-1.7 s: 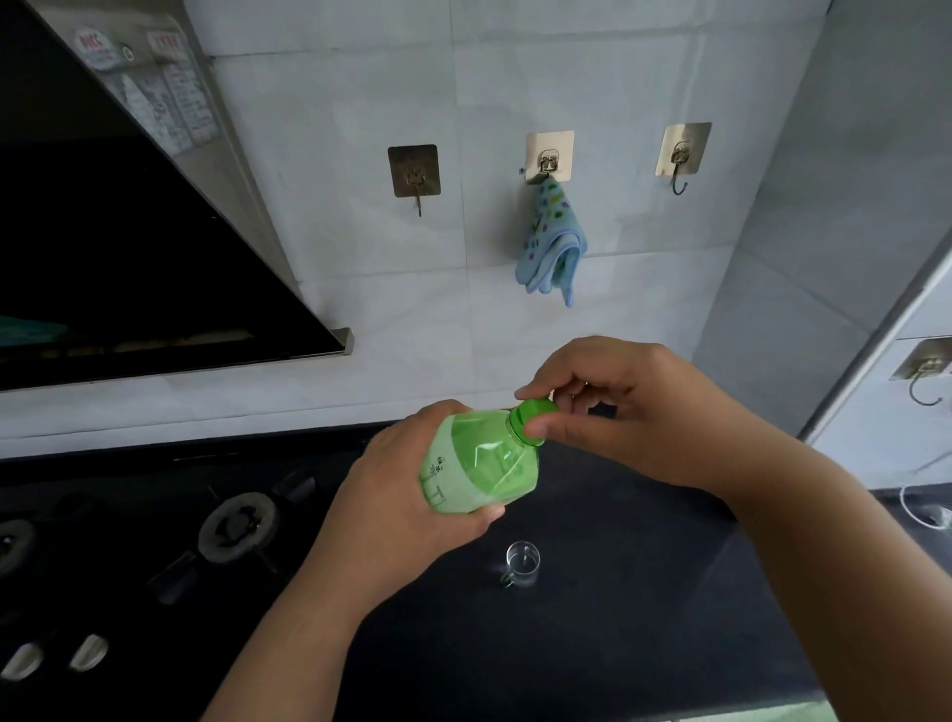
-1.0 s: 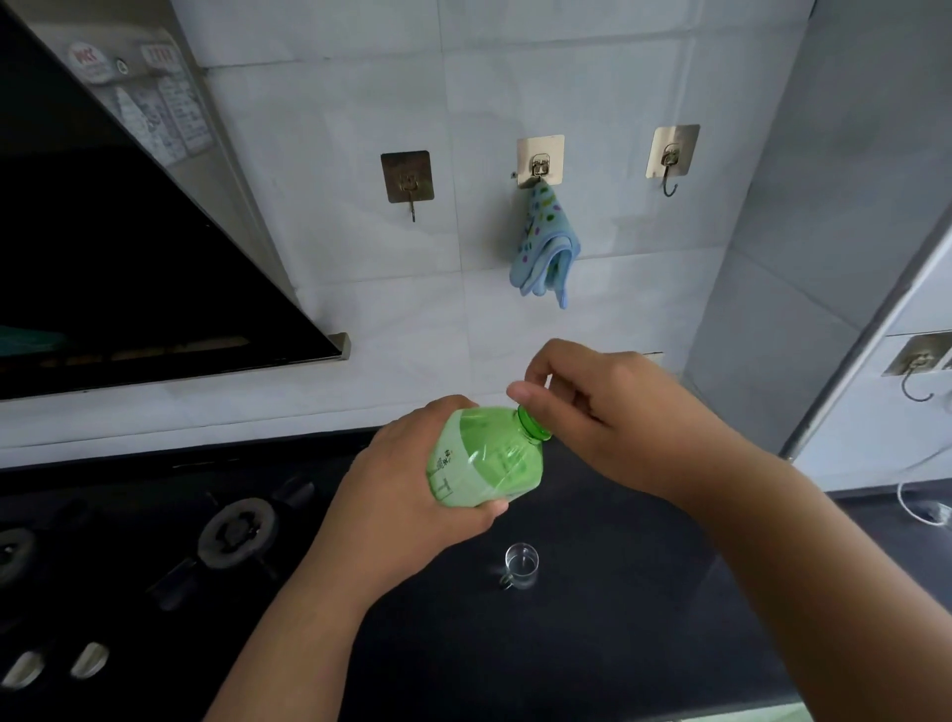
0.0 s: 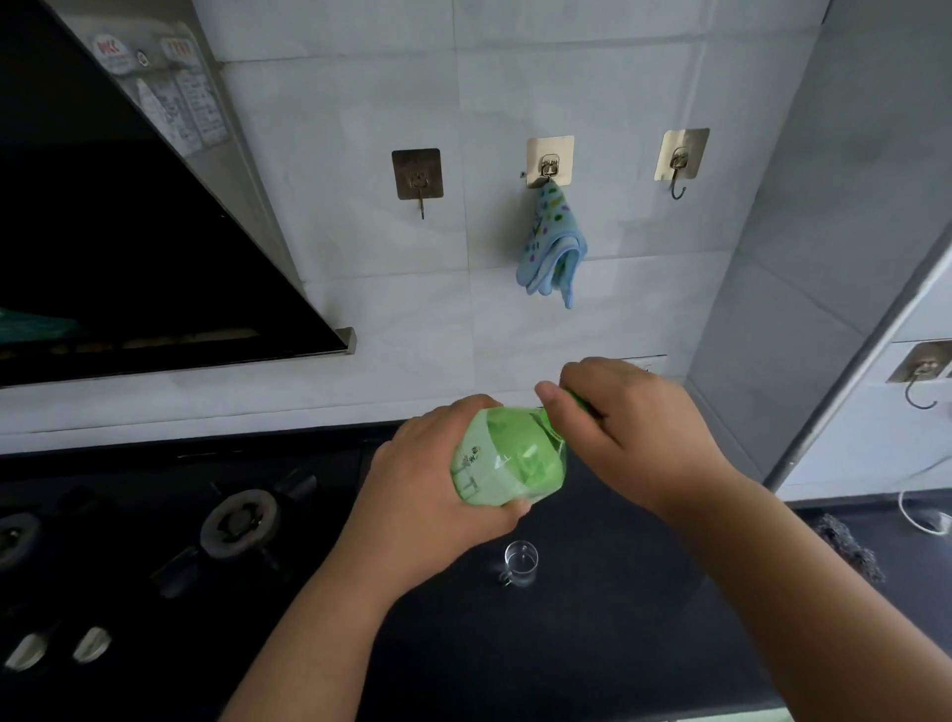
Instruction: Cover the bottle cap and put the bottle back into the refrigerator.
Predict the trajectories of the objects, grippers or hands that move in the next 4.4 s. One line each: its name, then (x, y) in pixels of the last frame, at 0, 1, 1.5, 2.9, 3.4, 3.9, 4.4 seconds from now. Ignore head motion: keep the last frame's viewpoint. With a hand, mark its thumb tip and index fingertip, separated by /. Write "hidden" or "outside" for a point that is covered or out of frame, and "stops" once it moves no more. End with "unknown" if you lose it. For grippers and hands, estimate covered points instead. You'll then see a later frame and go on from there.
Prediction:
green plastic bottle: (503, 459) (534, 466) (571, 438) hidden hidden hidden hidden
green bottle cap: (577, 403) (576, 369) (576, 354) hidden hidden hidden hidden
left hand: (532, 504)/(503, 416) (561, 509)/(522, 416) (605, 455)/(552, 381) unknown
right hand: (547, 382)/(595, 423) (581, 382)/(621, 435) (632, 349)/(632, 399) outside unknown

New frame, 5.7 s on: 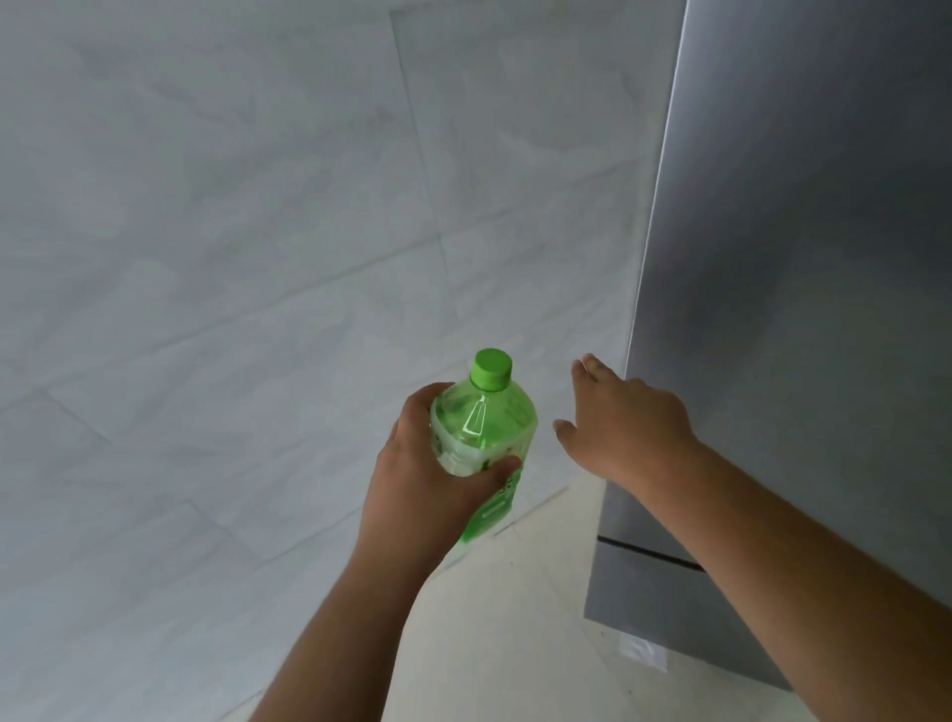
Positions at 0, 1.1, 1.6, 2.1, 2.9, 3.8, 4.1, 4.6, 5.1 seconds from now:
green plastic bottle: (482, 445) (473, 371) (476, 388) (538, 445) (655, 510) outside outside outside outside
green bottle cap: (491, 368) (493, 310) (506, 337) (589, 399) (752, 464) outside outside outside outside
gray upper refrigerator door: (803, 298) (929, 269) outside outside outside outside outside stops
left hand: (512, 464)/(456, 390) (485, 389)/(467, 325) (480, 405)/(480, 344) (536, 471)/(556, 400) (655, 553)/(696, 454) outside outside outside outside
right hand: (559, 411)/(581, 348) (604, 405)/(621, 368) (583, 452)/(619, 391) (662, 569)/(726, 532) outside unknown

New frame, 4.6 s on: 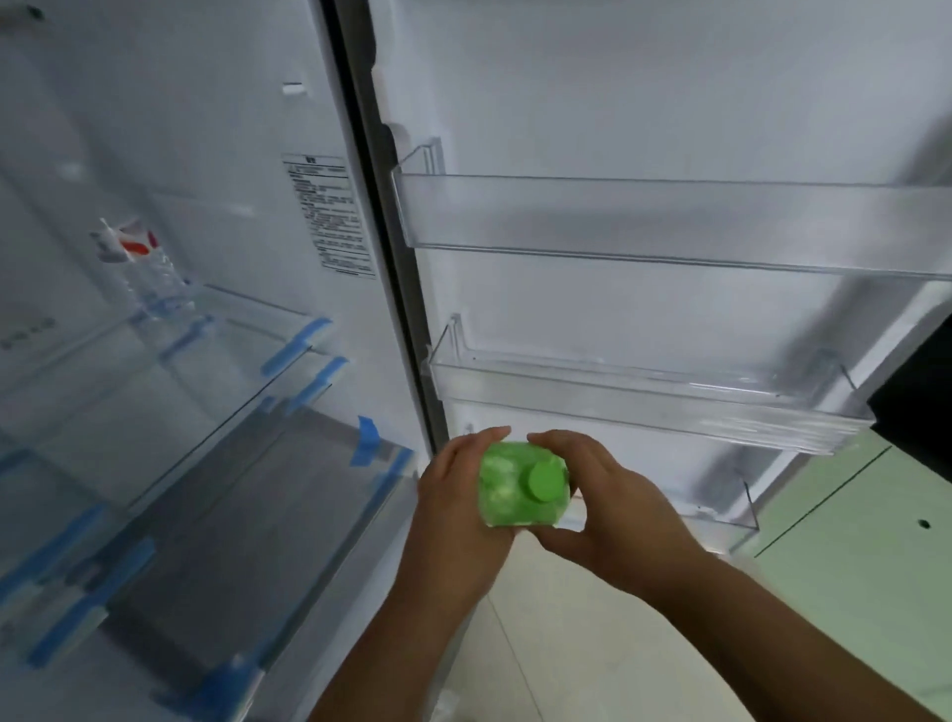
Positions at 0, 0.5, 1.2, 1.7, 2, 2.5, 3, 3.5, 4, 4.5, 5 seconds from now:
green plastic bottle: (516, 485) (528, 453) (525, 451) (525, 451) (525, 451) (525, 451) (525, 451) hidden hidden hidden hidden
green bottle cap: (547, 479) (545, 442) (532, 391) (532, 391) (532, 391) hidden hidden hidden hidden hidden hidden
gray upper refrigerator door: (640, 268) (640, 268) (640, 268) (640, 268) (640, 268) (660, 297) (716, 350) (586, 358) (480, 398) (418, 447) (282, 498)
left hand: (530, 507)/(510, 425) (477, 478)/(469, 417) (559, 438)/(552, 439) (836, 472)/(835, 394) (862, 492)/(846, 402) (912, 536)/(827, 473) outside/(943, 583) outside/(901, 703) outside outside outside
right hand: (528, 531)/(530, 441) (534, 488)/(549, 428) (559, 465)/(565, 421) (838, 460)/(807, 444) outside outside outside outside outside outside outside

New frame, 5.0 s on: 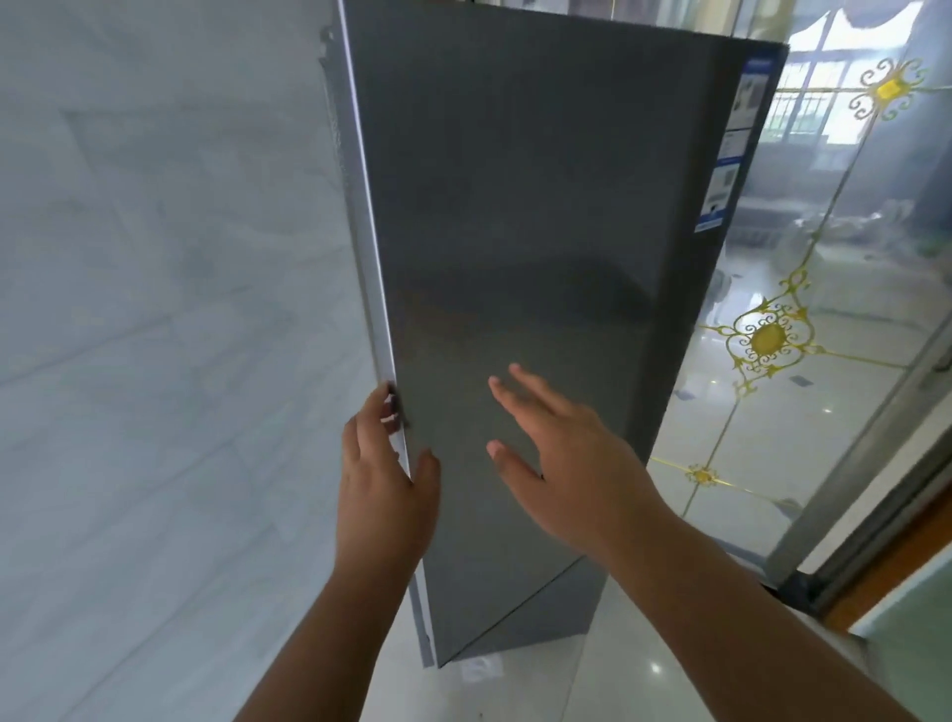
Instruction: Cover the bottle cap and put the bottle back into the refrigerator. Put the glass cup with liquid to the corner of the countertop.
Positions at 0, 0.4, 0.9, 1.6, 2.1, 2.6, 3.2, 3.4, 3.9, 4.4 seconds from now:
gray upper refrigerator door: (528, 305) (520, 285) (503, 244) (474, 260) (474, 260) (474, 260) hidden hidden hidden hidden
left hand: (428, 443)/(387, 383) (405, 421)/(363, 356) (384, 372)/(350, 319) (455, 404)/(469, 377) (620, 495)/(655, 485) outside unknown
right hand: (489, 436)/(492, 363) (448, 400)/(466, 339) (410, 355)/(430, 308) (493, 394)/(512, 376) (701, 617)/(779, 637) unknown

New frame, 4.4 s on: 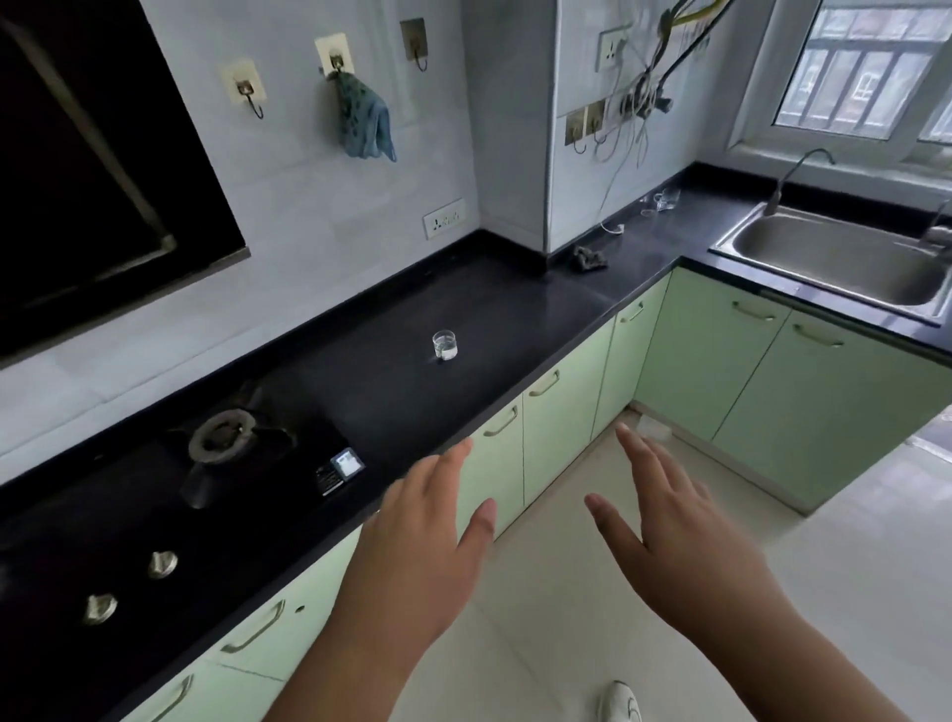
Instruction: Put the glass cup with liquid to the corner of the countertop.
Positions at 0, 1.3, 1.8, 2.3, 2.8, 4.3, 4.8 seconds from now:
small glass cup with handle: (445, 345) (445, 345) (445, 345) (445, 345) (442, 346) (421, 206) (374, 237)
left hand: (494, 498)/(472, 428) (461, 304)/(447, 280) (441, 300)/(420, 286) (440, 314)/(416, 306) (423, 308)/(401, 304) (420, 205)/(396, 196) (378, 241)/(361, 247)
right hand: (594, 493)/(625, 414) (487, 294)/(496, 264) (463, 289)/(460, 267) (452, 308)/(439, 288) (449, 342)/(432, 330) (422, 209)/(412, 192) (385, 244)/(361, 225)

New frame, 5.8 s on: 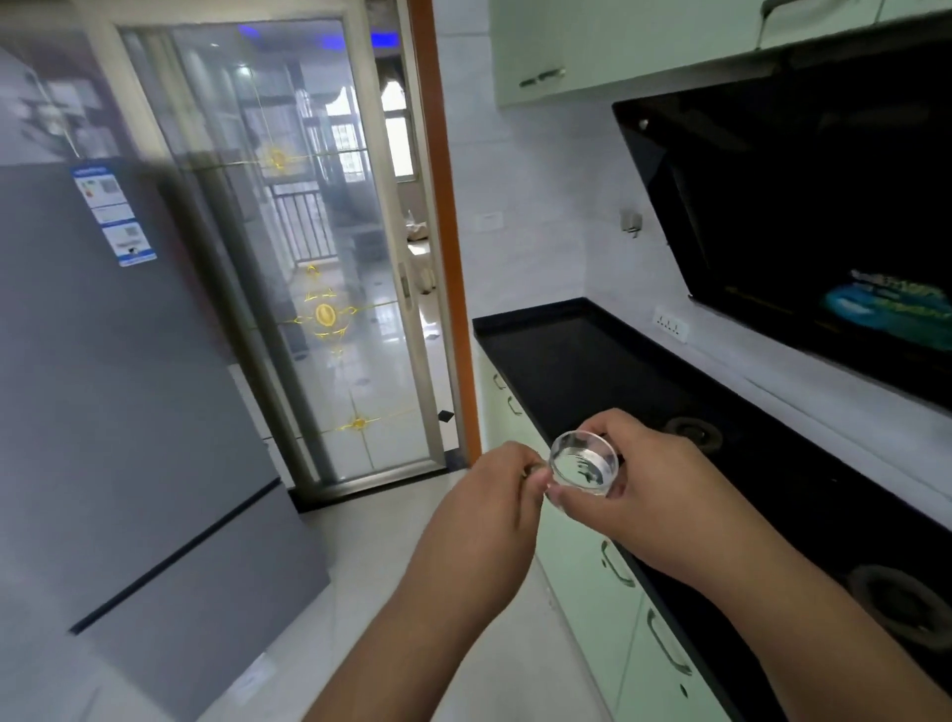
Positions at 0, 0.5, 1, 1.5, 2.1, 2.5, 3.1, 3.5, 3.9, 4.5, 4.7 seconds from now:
small glass cup with handle: (583, 464) (556, 371) (496, 339) (465, 322) (465, 285) (475, 274) (489, 265) (509, 272) (524, 274) (539, 291) (543, 301)
left hand: (549, 462)/(548, 476) (510, 384)/(504, 374) (448, 351)/(444, 340) (418, 328)/(418, 320) (427, 292)/(429, 288) (442, 276)/(447, 273) (466, 262)/(473, 260) (485, 266)/(492, 264) (501, 266)/(505, 265) (518, 275)/(523, 274) (520, 280)/(525, 279)
right hand: (548, 490)/(572, 448) (538, 389)/(550, 365) (478, 349)/(494, 335) (450, 333)/(466, 324) (455, 291)/(466, 285) (466, 281)/(478, 276) (483, 271)/(495, 268) (502, 277)/(516, 275) (518, 280)/(532, 277) (533, 295)/(547, 292) (536, 305)/(550, 303)

